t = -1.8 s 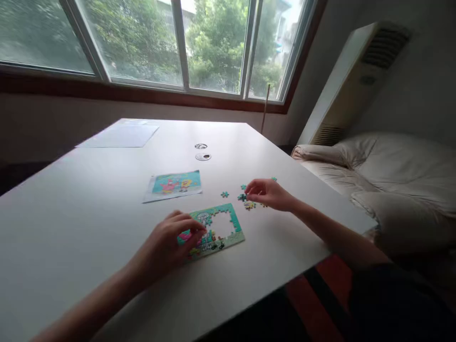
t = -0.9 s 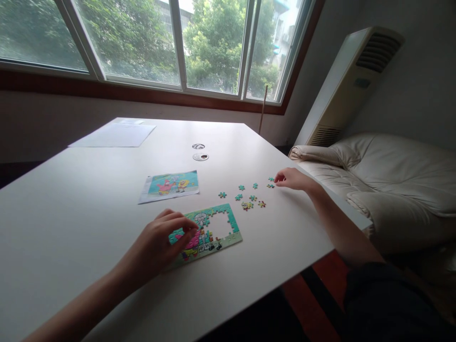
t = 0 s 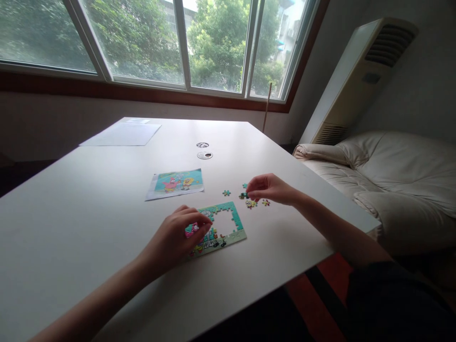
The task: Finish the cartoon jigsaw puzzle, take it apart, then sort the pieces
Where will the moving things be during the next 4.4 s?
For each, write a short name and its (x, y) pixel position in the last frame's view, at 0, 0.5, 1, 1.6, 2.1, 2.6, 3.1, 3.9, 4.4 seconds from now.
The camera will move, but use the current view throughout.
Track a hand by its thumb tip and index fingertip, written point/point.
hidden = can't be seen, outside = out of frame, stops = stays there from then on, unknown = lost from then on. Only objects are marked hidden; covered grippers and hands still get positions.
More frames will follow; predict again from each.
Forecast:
dark green jigsaw piece: (243, 196) (217, 213) (214, 218) (216, 212) (212, 213) (211, 216) (215, 216) (226, 228) (224, 231)
left hand: (210, 226)/(212, 228) (213, 217)/(211, 220) (212, 213)/(212, 219) (200, 215)/(200, 215) (210, 220)/(211, 222) (208, 220)/(209, 223) (210, 220)/(211, 221) (217, 263)/(229, 246) (218, 263)/(229, 246)
right hand: (251, 197)/(248, 194) (223, 217)/(216, 211) (221, 224)/(215, 213) (223, 221)/(220, 209) (218, 222)/(218, 212) (219, 217)/(216, 212) (222, 214)/(219, 210) (233, 224)/(224, 226) (229, 229)/(224, 230)

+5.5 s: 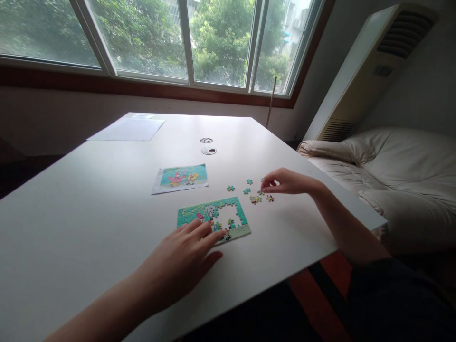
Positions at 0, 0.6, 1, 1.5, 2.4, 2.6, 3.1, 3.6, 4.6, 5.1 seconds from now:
orange and yellow jigsaw piece: (271, 199) (273, 200) (272, 200) (262, 199) (220, 212) (219, 211) (220, 207) (219, 208) (217, 207) (215, 213)
left hand: (217, 250)/(228, 235) (192, 220)/(195, 214) (192, 219)/(195, 213) (193, 218)/(197, 214) (218, 213)/(219, 217) (218, 213)/(220, 214) (218, 213)/(220, 210) (218, 214)/(220, 214) (215, 211)/(214, 213) (197, 217)/(200, 215)
right hand: (265, 193)/(263, 194) (278, 204)/(272, 199) (277, 205)/(273, 198) (266, 201)/(264, 197) (226, 212)/(224, 204) (224, 220)/(223, 205) (226, 214)/(225, 201) (224, 216)/(225, 204) (224, 209)/(225, 205) (223, 213)/(223, 211)

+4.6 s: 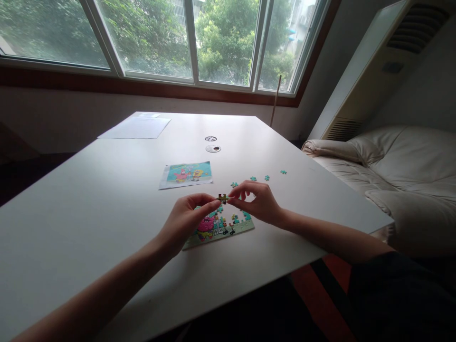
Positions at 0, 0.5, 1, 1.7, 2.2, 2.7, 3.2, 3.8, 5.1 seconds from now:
orange and yellow jigsaw piece: (223, 199) (221, 205) (220, 215) (220, 215) (221, 217) (222, 217) (223, 204) (272, 194) (272, 195)
green jigsaw piece: (265, 190) (265, 190) (265, 190) (265, 190) (265, 190) (265, 190) (265, 190) (265, 190) (222, 205)
left hand: (221, 204)/(220, 206) (204, 210)/(206, 208) (207, 223)/(217, 220) (206, 220)/(219, 219) (201, 216)/(210, 218) (204, 218)/(212, 219) (209, 222)/(216, 222) (207, 222)/(218, 220) (220, 209)/(218, 213)
right hand: (229, 202)/(230, 199) (228, 206)/(228, 204) (227, 214)/(226, 213) (226, 214)/(225, 213) (228, 215)/(227, 215) (228, 214)/(227, 215) (229, 203)/(229, 203) (279, 194)/(279, 195) (226, 207)/(223, 203)

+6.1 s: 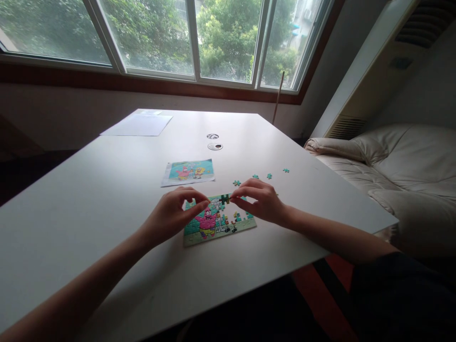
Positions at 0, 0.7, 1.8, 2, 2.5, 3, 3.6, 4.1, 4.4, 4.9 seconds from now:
green jigsaw piece: (224, 199) (225, 212) stops
yellow and green jigsaw piece: (259, 194) (259, 194) (259, 194) (259, 194) (259, 194) (261, 197) (239, 204) (232, 210) (230, 211) (229, 208)
yellow jigsaw piece: (264, 194) (264, 194) (264, 194) (264, 194) (264, 194) (265, 197) (242, 204) (237, 210) (234, 211) (235, 207)
left hand: (209, 204)/(210, 205) (211, 219)/(217, 218) (207, 219)/(219, 219) (208, 220)/(220, 218) (204, 216)/(214, 215) (205, 216)/(215, 215) (208, 217)/(214, 216) (209, 217)/(213, 217) (214, 218)/(217, 218) (222, 211)/(228, 209)
right hand: (235, 201)/(232, 200) (229, 212)/(228, 211) (236, 212)/(232, 213) (248, 197)/(243, 199) (271, 188)/(268, 186) (267, 201)/(265, 196) (246, 209)/(243, 202) (240, 214)/(234, 206) (239, 216)/(232, 211) (240, 208)/(235, 207)

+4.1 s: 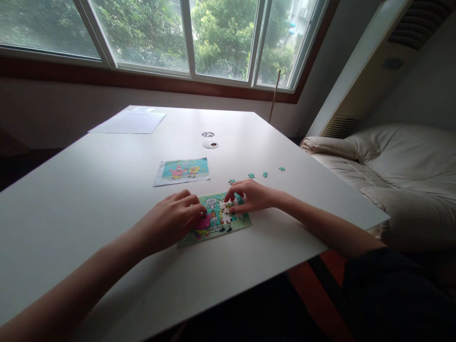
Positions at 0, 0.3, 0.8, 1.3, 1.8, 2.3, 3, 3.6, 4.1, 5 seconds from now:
yellow and green jigsaw piece: (226, 209) (223, 210) (223, 207) (219, 208) (210, 206) (212, 213) (212, 211) (219, 205) (225, 214) (222, 213)
yellow jigsaw piece: (230, 209) (228, 209) (228, 206) (230, 204) (231, 201) (242, 201) stops
left hand: (201, 216)/(206, 216) (207, 217)/(210, 217) (215, 210)/(221, 208) (217, 206)/(219, 207) (202, 206)/(207, 205) (212, 214)/(210, 210) (210, 211)/(208, 208) (220, 200)/(218, 194) (204, 208)/(210, 208) (208, 216)/(226, 214)
right hand: (233, 212)/(227, 204) (233, 215)/(225, 209) (234, 207)/(228, 206) (233, 206)/(231, 203) (235, 202)/(233, 199) (247, 200)/(245, 200) (232, 206)/(230, 206) (226, 210)/(222, 202) (230, 212)/(228, 207) (248, 208)/(245, 197)

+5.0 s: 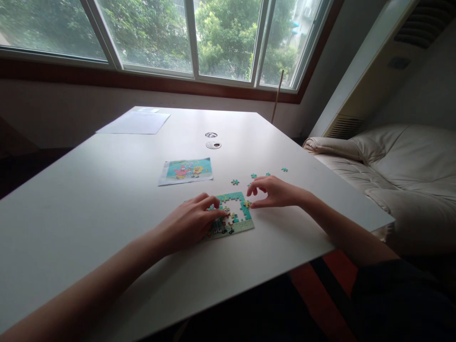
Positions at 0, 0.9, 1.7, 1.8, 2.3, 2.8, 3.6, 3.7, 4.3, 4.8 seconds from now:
orange and yellow jigsaw piece: (275, 194) (275, 194) (275, 194) (275, 194) (275, 194) (275, 194) (275, 194) (275, 194) (273, 194) (233, 204)
yellow jigsaw piece: (247, 203) (247, 203) (232, 211) (231, 211) (232, 212) (232, 211) (232, 208) (232, 208) (232, 208) hidden
left hand: (213, 217)/(231, 215) (205, 220)/(230, 213) (211, 216)/(229, 213) (210, 216)/(231, 213) (215, 218)/(231, 213) (211, 219)/(232, 212) (205, 229)/(212, 202) (205, 229)/(212, 201) (204, 226)/(212, 200) (225, 211)/(224, 214)
right hand: (253, 209)/(249, 199) (253, 203)/(252, 204) (238, 206)/(238, 209) (238, 206)/(239, 209) (240, 206)/(239, 208) (243, 210)/(238, 212) (257, 202)/(252, 192) (267, 190)/(265, 186) (278, 197)/(277, 194) (238, 206)/(236, 200)

